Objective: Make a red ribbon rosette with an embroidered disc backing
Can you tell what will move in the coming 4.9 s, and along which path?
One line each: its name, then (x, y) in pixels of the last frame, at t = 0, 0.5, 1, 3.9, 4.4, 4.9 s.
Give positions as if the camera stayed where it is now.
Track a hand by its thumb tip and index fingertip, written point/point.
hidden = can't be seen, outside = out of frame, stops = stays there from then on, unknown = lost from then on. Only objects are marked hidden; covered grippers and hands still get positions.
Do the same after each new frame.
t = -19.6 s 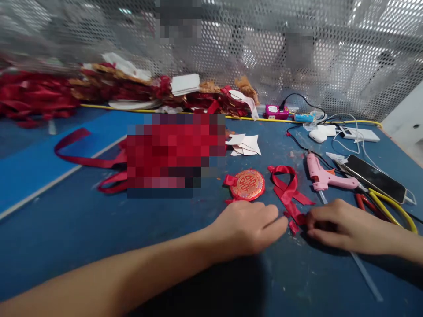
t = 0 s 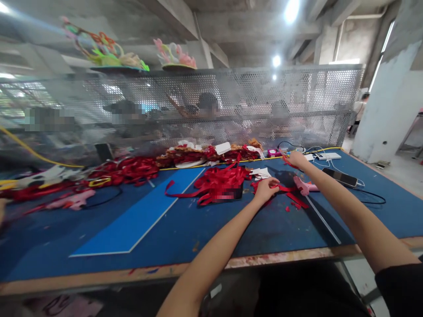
red ribbon strip: (283, 188) (274, 194) (273, 194) (272, 192) (257, 173) (248, 171)
scissors with yellow and red handles: (284, 158) (305, 214) (299, 209) (282, 169) (274, 166) (274, 167)
left hand: (280, 184)/(280, 181) (274, 183)/(274, 180) (273, 189)/(271, 188) (271, 193)/(271, 193) (257, 172)/(258, 172) (250, 169)/(249, 169)
right hand: (281, 159)/(284, 157) (313, 199)/(290, 229) (286, 196)/(288, 213) (278, 170)/(280, 168) (258, 167)/(259, 164) (253, 178)/(254, 178)

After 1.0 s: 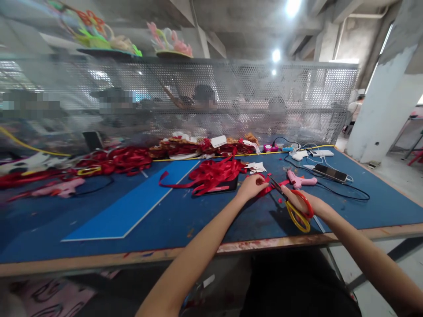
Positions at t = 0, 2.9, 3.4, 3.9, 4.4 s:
red ribbon strip: (266, 187) (266, 185) (251, 166) (243, 164) (250, 171)
scissors with yellow and red handles: (290, 199) (276, 163) (268, 160) stops
left hand: (267, 182)/(265, 181) (265, 186)/(265, 186) (252, 165)/(253, 165) (245, 162)/(244, 161) (254, 167)/(251, 166)
right hand: (278, 187)/(280, 203) (272, 165)/(275, 163) (253, 161)/(254, 158) (248, 171)/(248, 171) (268, 166)/(270, 163)

